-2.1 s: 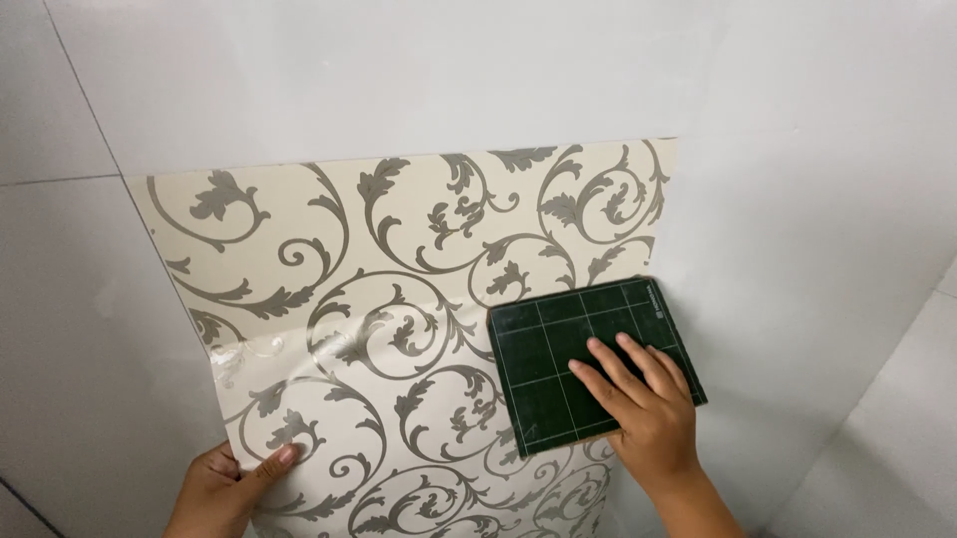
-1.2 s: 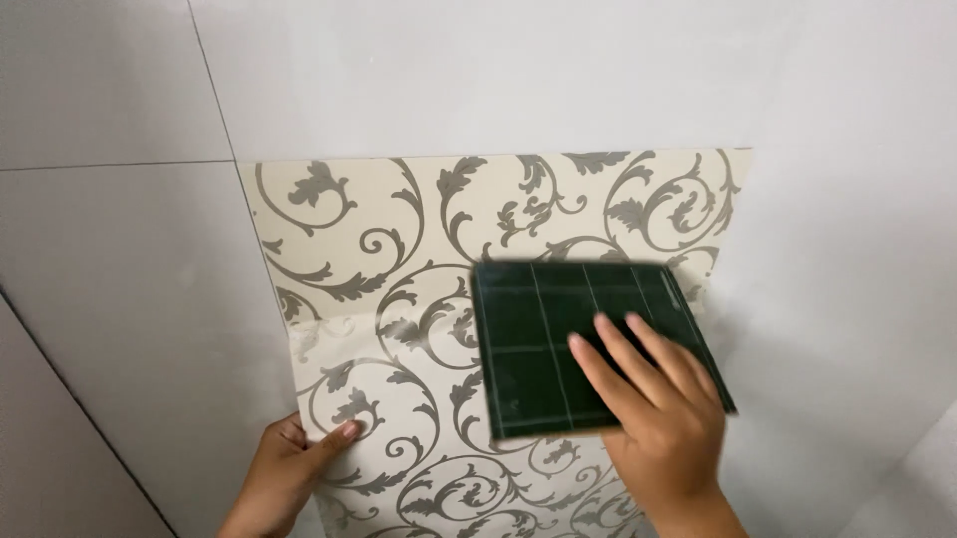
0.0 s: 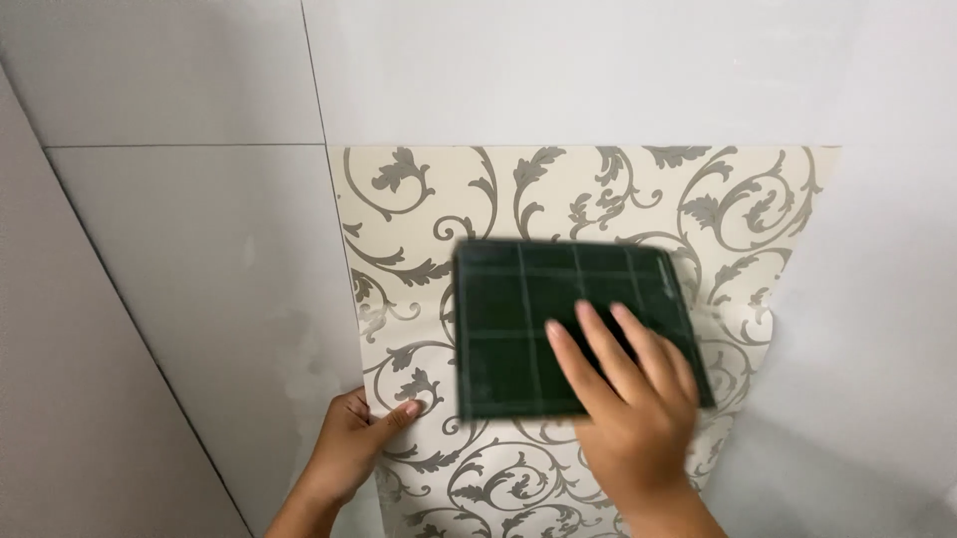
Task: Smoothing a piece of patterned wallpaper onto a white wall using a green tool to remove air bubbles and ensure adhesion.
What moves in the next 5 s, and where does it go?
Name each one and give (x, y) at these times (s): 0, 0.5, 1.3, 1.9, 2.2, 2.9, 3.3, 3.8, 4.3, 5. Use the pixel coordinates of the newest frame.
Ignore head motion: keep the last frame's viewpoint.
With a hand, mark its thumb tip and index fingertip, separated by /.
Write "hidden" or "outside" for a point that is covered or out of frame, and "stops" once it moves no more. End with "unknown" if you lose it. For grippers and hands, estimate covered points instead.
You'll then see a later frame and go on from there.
dark green gridded board: (574, 327) (547, 359) (463, 358) (451, 383) (457, 353) (611, 385) (643, 346) (736, 326) (755, 352) (746, 342)
left hand: (419, 403)/(426, 393) (419, 405)/(425, 396) (405, 429)/(414, 412) (404, 412)/(409, 393) (411, 425)/(412, 403) (417, 404)/(421, 393) (416, 403)/(419, 394) (418, 405)/(420, 397) (412, 403)/(417, 400) (411, 407)/(409, 395)
right hand: (616, 377)/(554, 334) (537, 395)/(528, 360) (468, 391)/(434, 359) (454, 409)/(421, 380) (482, 391)/(427, 356) (618, 417)/(589, 381) (666, 391)/(629, 348) (752, 359)/(722, 335) (753, 369)/(735, 355) (747, 371)/(747, 348)

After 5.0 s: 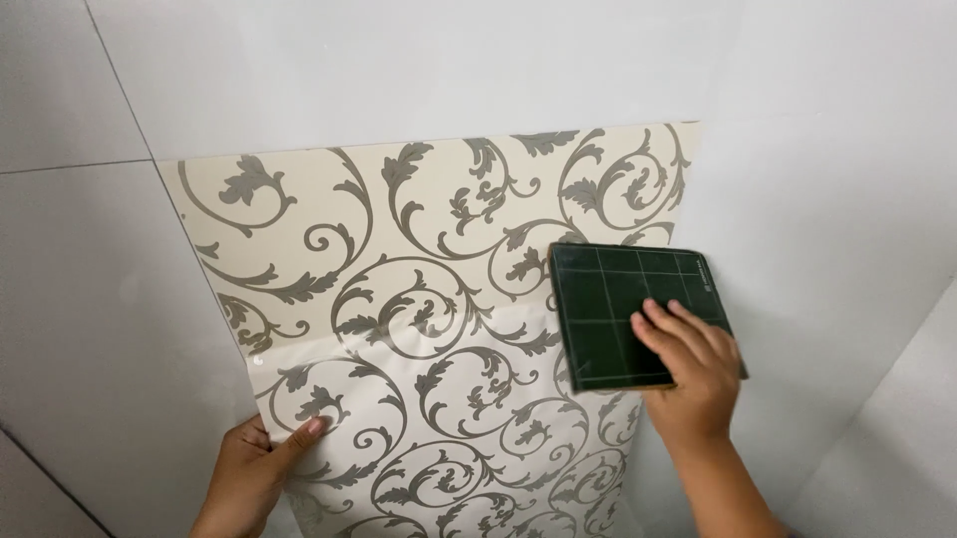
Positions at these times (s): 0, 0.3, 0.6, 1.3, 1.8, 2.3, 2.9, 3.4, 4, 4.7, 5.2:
dark green gridded board: (643, 315) (813, 341) (751, 451) (728, 192) (688, 453) (661, 434) (676, 415) stops
cream floral patterned wallpaper sheet: (446, 338) (449, 335) (447, 337) (451, 331) (444, 338) (478, 333) (520, 321) (523, 325) (527, 327) (530, 331) (535, 331)
left hand: (323, 422)/(323, 410) (323, 429)/(320, 421) (323, 454)/(319, 443) (323, 468)/(320, 459) (295, 437)/(272, 423) (604, 348)/(604, 281) (596, 315)/(611, 268) (595, 311)/(610, 262) (585, 304)/(604, 255) (587, 305)/(606, 257) (591, 299)/(595, 242)
right hand: (647, 343)/(642, 322) (800, 378)/(828, 373) (837, 415)/(812, 424) (738, 200)/(776, 171) (712, 387)/(678, 382) (667, 341)/(660, 338) (646, 337)/(644, 343) (640, 335)/(632, 345) (649, 342)/(632, 353) (654, 349)/(632, 354) (657, 352)/(632, 352)

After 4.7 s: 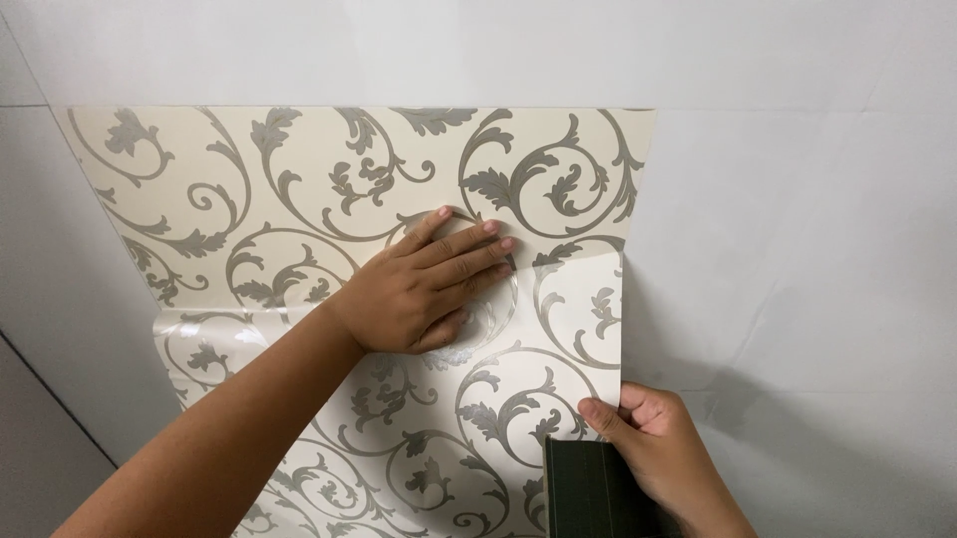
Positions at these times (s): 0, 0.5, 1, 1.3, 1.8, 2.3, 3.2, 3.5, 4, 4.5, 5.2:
dark green gridded board: (598, 499) (597, 497) (597, 500) (598, 499) (598, 502) (600, 503) (606, 504) (605, 508) (607, 498) (512, 284) (451, 200)
left hand: (473, 319)/(511, 268) (469, 312)/(491, 247) (469, 312)/(499, 259) (475, 315)/(505, 264) (482, 344)/(524, 287) (489, 374)/(524, 291) (524, 389)/(536, 296) (523, 390)/(533, 294) outside/(543, 470) (401, 316)/(376, 335) (373, 246)/(339, 226)
right hand: (583, 402)/(564, 403) (581, 405)/(561, 400) (581, 407)/(560, 402) (582, 406)/(563, 400) (581, 406)/(562, 401) (583, 403)/(566, 405) (587, 406)/(569, 405) (599, 407)/(584, 403) (699, 365)/(701, 390) (593, 289)/(653, 191) (518, 184)/(577, 141)

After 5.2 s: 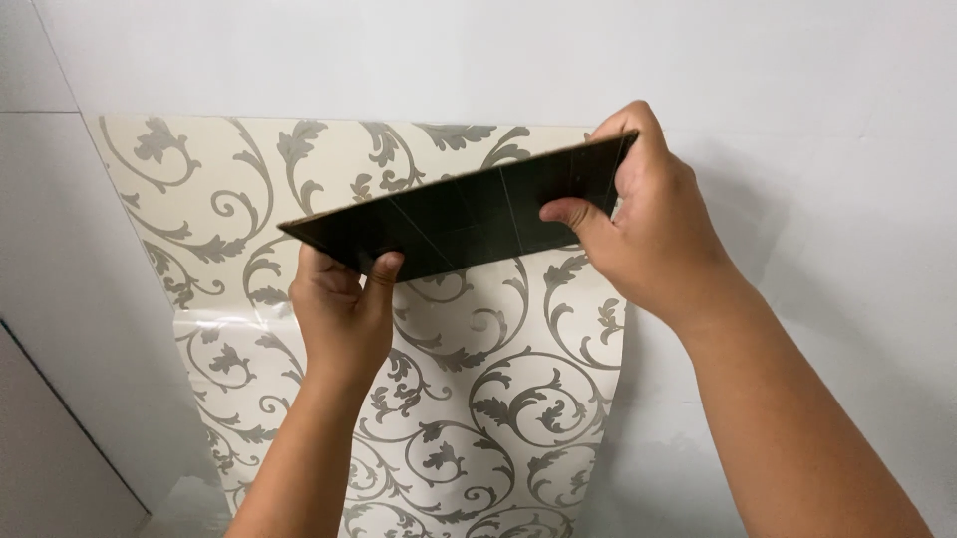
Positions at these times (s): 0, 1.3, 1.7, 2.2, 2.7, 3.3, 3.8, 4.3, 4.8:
dark green gridded board: (471, 214) (510, 258) (522, 234) (536, 261) (562, 270) (576, 270) stops
left hand: (392, 253)/(360, 233) (436, 275)/(408, 285) (440, 258)/(409, 269) (455, 276)/(430, 283) (475, 276)/(457, 279) (488, 276)/(466, 265) (499, 276)/(464, 276) stops
right hand: (539, 203)/(601, 163) (586, 251)/(648, 224) (597, 231)/(667, 205) (610, 258)/(672, 233) (631, 268)/(697, 240) (646, 274)/(713, 249) (654, 263)/(720, 246) (665, 266)/(730, 251) (659, 275)/(727, 259)

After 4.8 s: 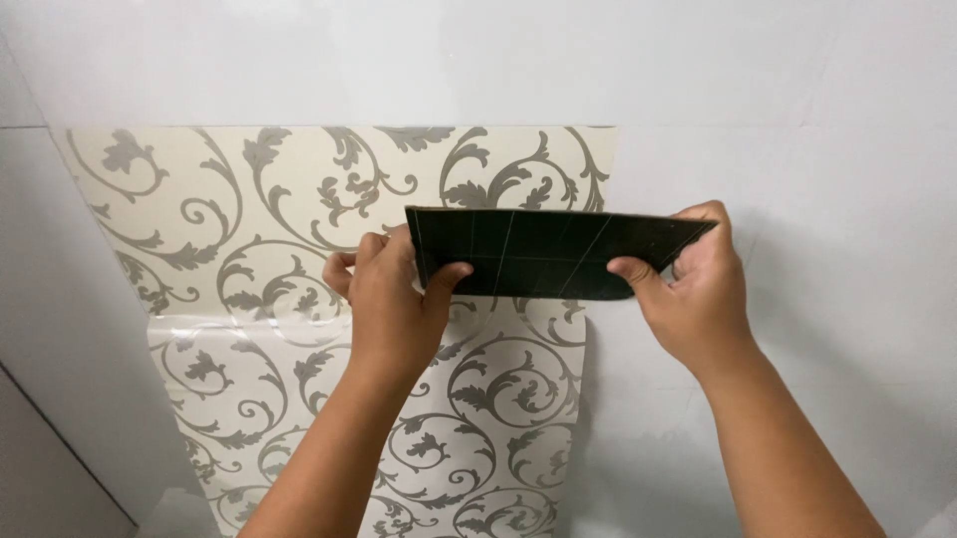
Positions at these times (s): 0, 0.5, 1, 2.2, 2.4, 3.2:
dark green gridded board: (547, 254) (477, 223) (456, 274) (348, 266) (345, 262) (202, 212)
left hand: (473, 269)/(437, 266) (391, 238)/(358, 227) (375, 288)/(351, 278) (268, 275)/(251, 271) (264, 270)/(250, 264) (125, 232)/(102, 217)
right hand: (617, 257)/(676, 240) (547, 228)/(608, 206) (506, 279)/(562, 253) (408, 269)/(459, 242) (404, 265)/(457, 230) (257, 226)/(315, 192)

